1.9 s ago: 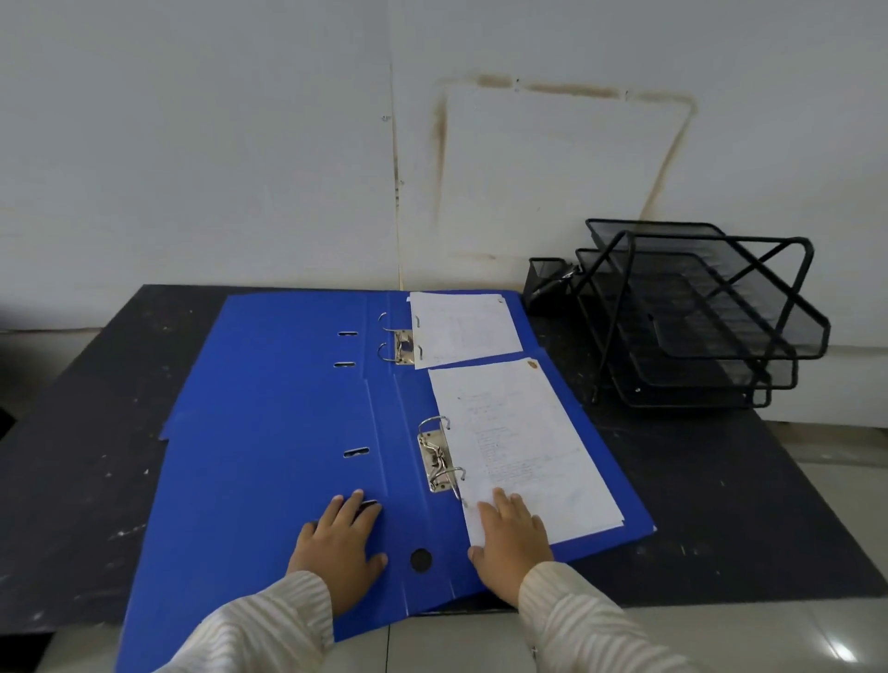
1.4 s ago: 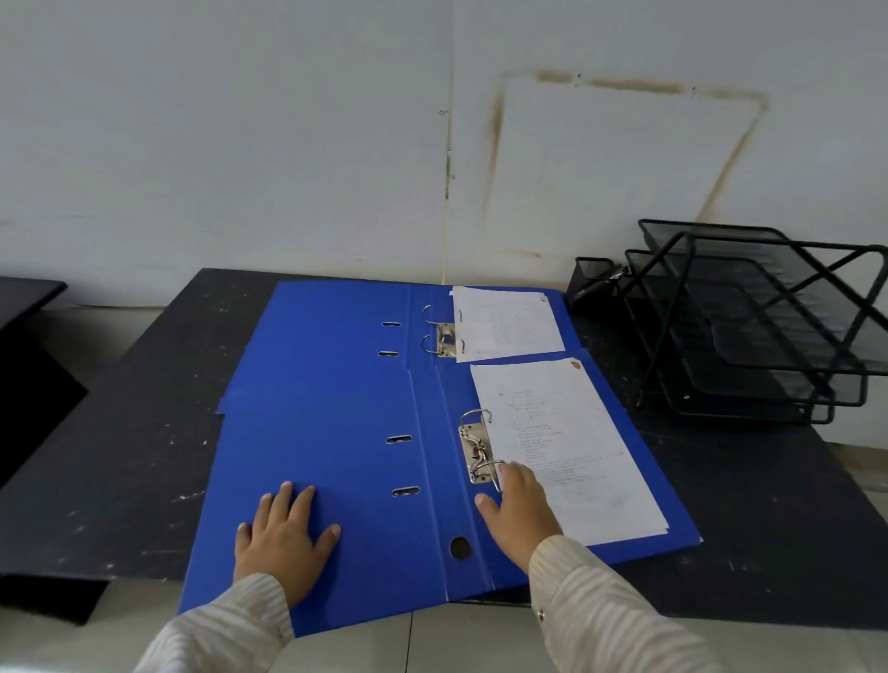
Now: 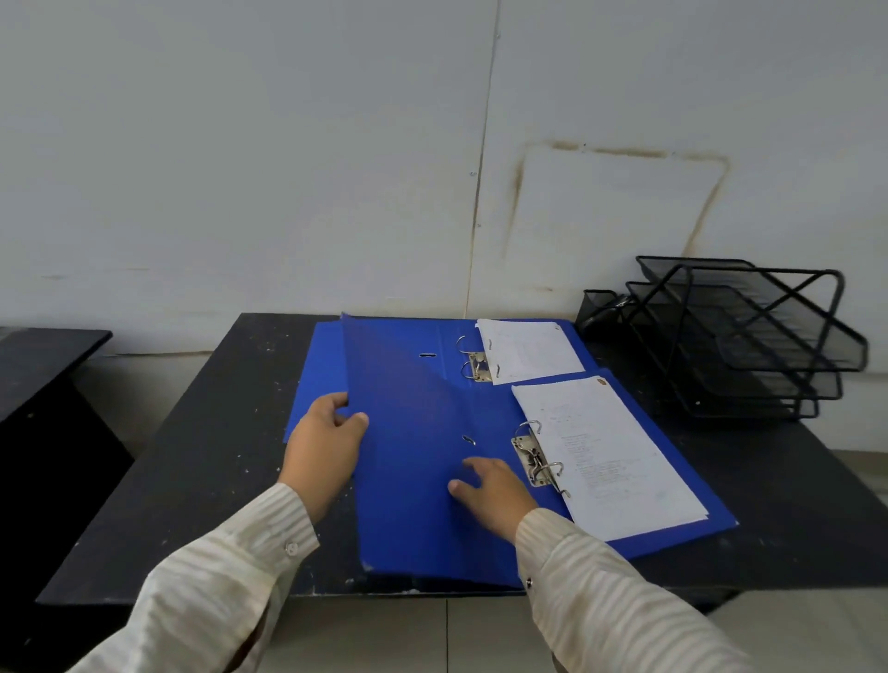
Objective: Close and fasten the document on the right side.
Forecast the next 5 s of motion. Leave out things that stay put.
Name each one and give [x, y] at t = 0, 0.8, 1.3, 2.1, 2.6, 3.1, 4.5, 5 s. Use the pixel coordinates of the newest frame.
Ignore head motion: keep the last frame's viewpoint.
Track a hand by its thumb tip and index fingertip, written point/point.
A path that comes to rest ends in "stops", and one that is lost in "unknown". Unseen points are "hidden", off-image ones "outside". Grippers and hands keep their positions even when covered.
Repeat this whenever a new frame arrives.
blue lever arch binder: [499, 465] [570, 446] [613, 435] [590, 466] [590, 468] [592, 465] [582, 464] [585, 463]
left hand: [359, 411]/[356, 394] [558, 386]/[536, 345] [541, 438]/[506, 430] [551, 470]/[482, 444] [552, 473]/[484, 446] [551, 473]/[487, 446] [499, 425]/[489, 442] [499, 422]/[488, 439]
right hand: [451, 478]/[464, 456] [561, 366]/[541, 355] [677, 396]/[651, 382] [669, 468]/[674, 441] [663, 487]/[668, 455] [626, 498]/[615, 462] [529, 450]/[525, 429] [546, 471]/[538, 450]

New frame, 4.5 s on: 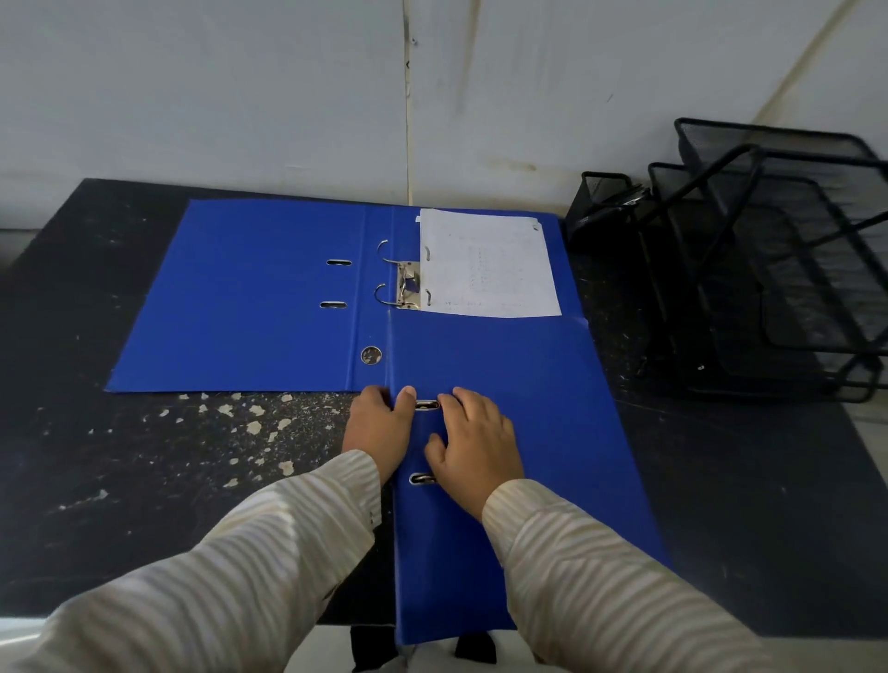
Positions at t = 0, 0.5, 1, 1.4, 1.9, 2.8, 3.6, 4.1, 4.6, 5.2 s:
left hand: [408, 385]/[395, 403] [404, 386]/[395, 399] [406, 423]/[409, 407] [407, 423]/[403, 407] [410, 424]/[399, 416] [410, 380]/[376, 369] [428, 431]/[384, 395] [428, 431]/[389, 402] [424, 440]/[405, 443] [435, 434]/[430, 442]
right hand: [436, 433]/[442, 396] [451, 469]/[451, 430] [445, 485]/[449, 441] [445, 485]/[447, 441] [446, 463]/[445, 434] [426, 420]/[430, 378] [440, 487]/[448, 409] [442, 479]/[459, 412] [441, 486]/[468, 441] [417, 479]/[438, 433]

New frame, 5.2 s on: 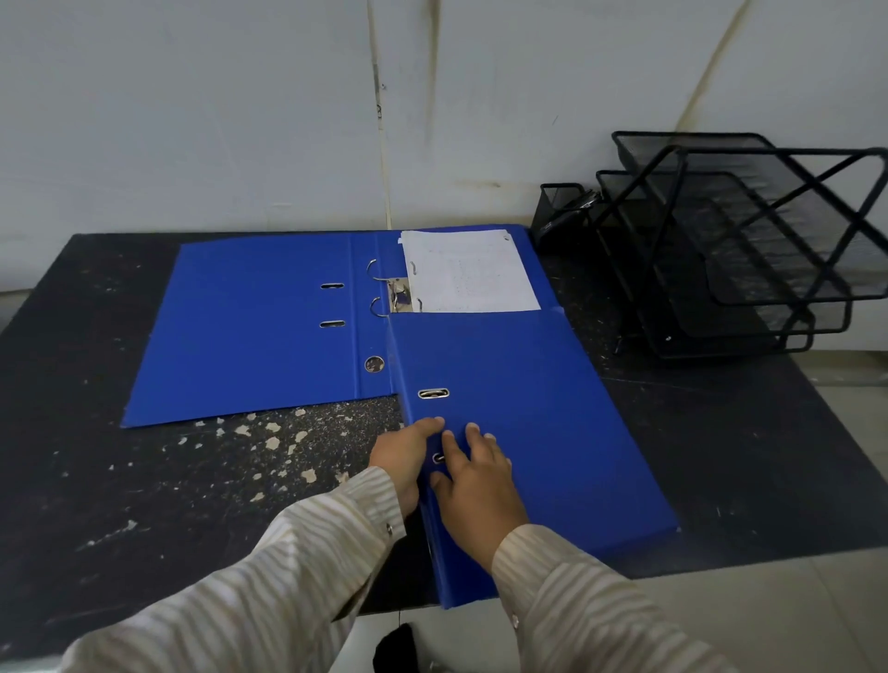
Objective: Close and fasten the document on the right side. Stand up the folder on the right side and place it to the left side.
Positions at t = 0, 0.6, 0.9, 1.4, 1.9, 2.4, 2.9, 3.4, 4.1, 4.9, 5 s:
blue lever arch binder: [516, 437] [530, 430] [528, 411] [536, 410] [517, 390] [541, 409] [570, 424] [547, 421] [314, 292] [5, 204] outside
left hand: [445, 424]/[441, 434] [457, 430]/[445, 415] [456, 428]/[438, 397] [477, 457]/[442, 396] [436, 479]/[428, 390] [419, 506]/[451, 422] [426, 546]/[487, 492] [421, 567]/[478, 520] [250, 481]/[292, 417] [31, 394]/[49, 318] [17, 394]/[38, 322]
right hand: [436, 464]/[448, 423] [448, 474]/[476, 416] [447, 478]/[477, 408] [437, 513]/[492, 411] [415, 502]/[485, 412] [420, 523]/[530, 458] [422, 549]/[544, 486] [423, 570]/[522, 480] [265, 484]/[316, 369] [44, 398]/[31, 289] [27, 391]/[11, 284]

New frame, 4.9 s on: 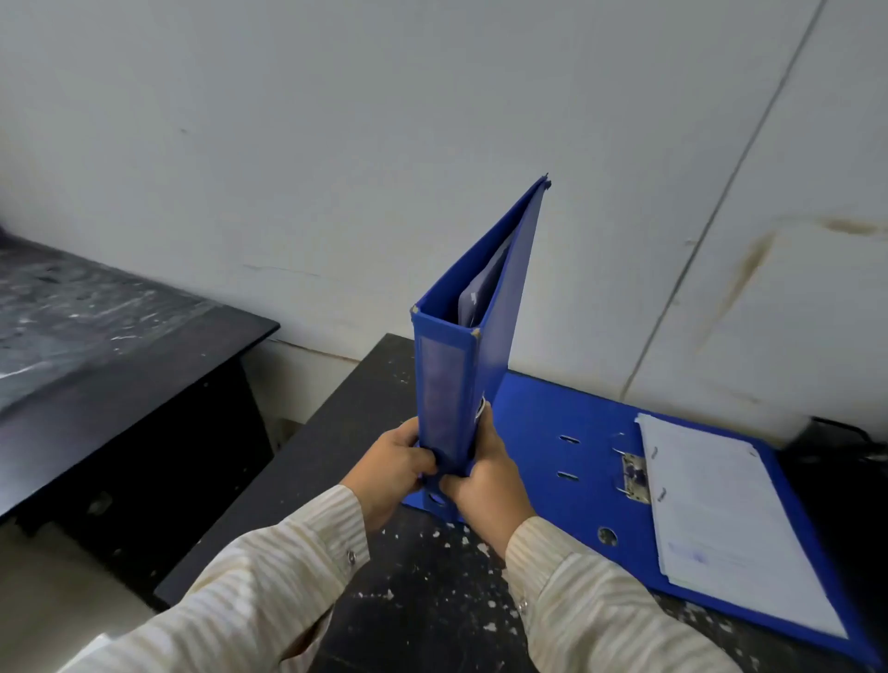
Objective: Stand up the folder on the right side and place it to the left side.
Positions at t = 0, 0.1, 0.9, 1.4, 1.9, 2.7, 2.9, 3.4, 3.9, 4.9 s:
blue lever arch binder: [472, 350] [454, 344] [401, 344] [409, 341] [417, 338] [421, 335] [421, 335] [419, 334] [419, 334] [359, 318]
left hand: [427, 474]/[459, 426] [414, 468]/[441, 421] [349, 407]/[366, 360] [354, 404]/[362, 358] [358, 398]/[366, 349] [363, 394]/[368, 345] [362, 394]/[369, 347] [360, 394]/[369, 350] [355, 398]/[352, 377] [527, 508]/[524, 506]
right hand: [434, 480]/[455, 402] [421, 469]/[441, 393] [348, 408]/[364, 357] [350, 396]/[371, 354] [356, 391]/[375, 356] [361, 385]/[381, 350] [362, 386]/[381, 351] [361, 387]/[375, 355] [370, 400]/[397, 372] [549, 498]/[555, 480]

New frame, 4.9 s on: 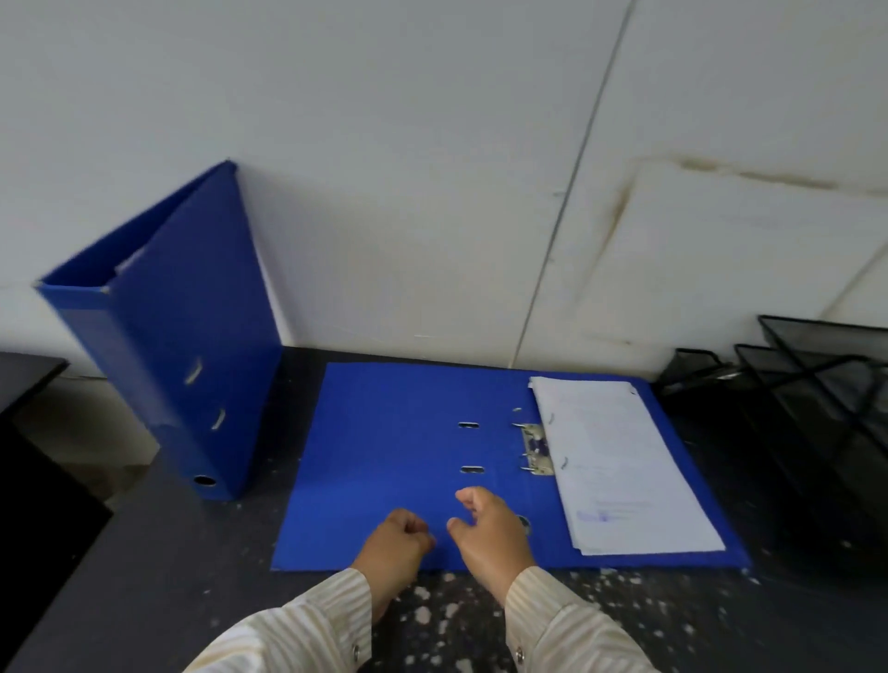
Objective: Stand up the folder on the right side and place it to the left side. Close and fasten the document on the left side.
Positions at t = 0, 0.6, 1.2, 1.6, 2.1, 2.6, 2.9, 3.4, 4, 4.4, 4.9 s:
left hand: [428, 532]/[426, 530] [521, 506]/[505, 488] [553, 493]/[535, 447] [543, 453]/[543, 462] [533, 475]/[532, 449] [468, 515]/[460, 488] [396, 526]/[380, 492] [337, 512]/[297, 492] [313, 485]/[296, 493] [298, 469]/[309, 467] [354, 415]/[368, 403]
right hand: [451, 514]/[454, 487] [565, 502]/[578, 466] [572, 482]/[567, 455] [566, 481]/[565, 457] [544, 500]/[563, 466] [508, 543]/[510, 502] [489, 542]/[494, 499] [446, 533]/[461, 493] [447, 530]/[462, 495] [452, 507]/[469, 479] [497, 489]/[530, 447]

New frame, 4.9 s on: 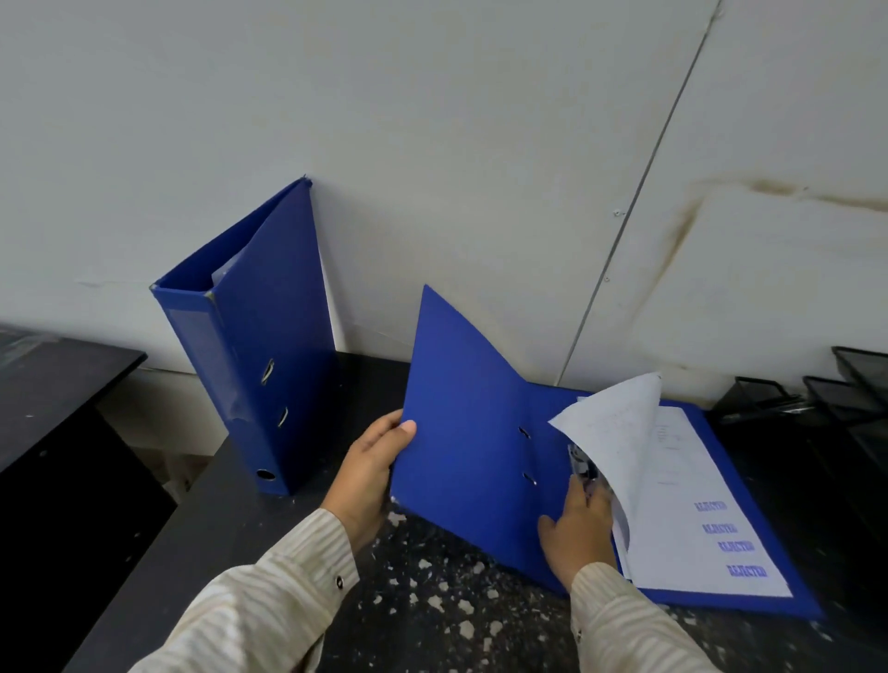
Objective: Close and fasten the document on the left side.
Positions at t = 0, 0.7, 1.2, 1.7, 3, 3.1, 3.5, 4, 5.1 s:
blue lever arch binder: [562, 469] [655, 488] [654, 473] [637, 465] [609, 520] [609, 518] [611, 520] [615, 529] [625, 544]
left hand: [415, 424]/[426, 413] [672, 478]/[631, 421] [620, 565]/[643, 481] [601, 562]/[631, 488] [647, 653]/[612, 553] [656, 632]/[605, 547] [597, 556]/[551, 492] [560, 476]/[533, 443] [544, 439]/[541, 418]
right hand: [545, 509]/[580, 469] [677, 562]/[694, 531] [749, 575]/[747, 560] [787, 545]/[765, 563] [741, 584]/[762, 553] [737, 581]/[758, 550] [695, 561]/[710, 533] [603, 510]/[608, 482] [570, 471]/[566, 446]

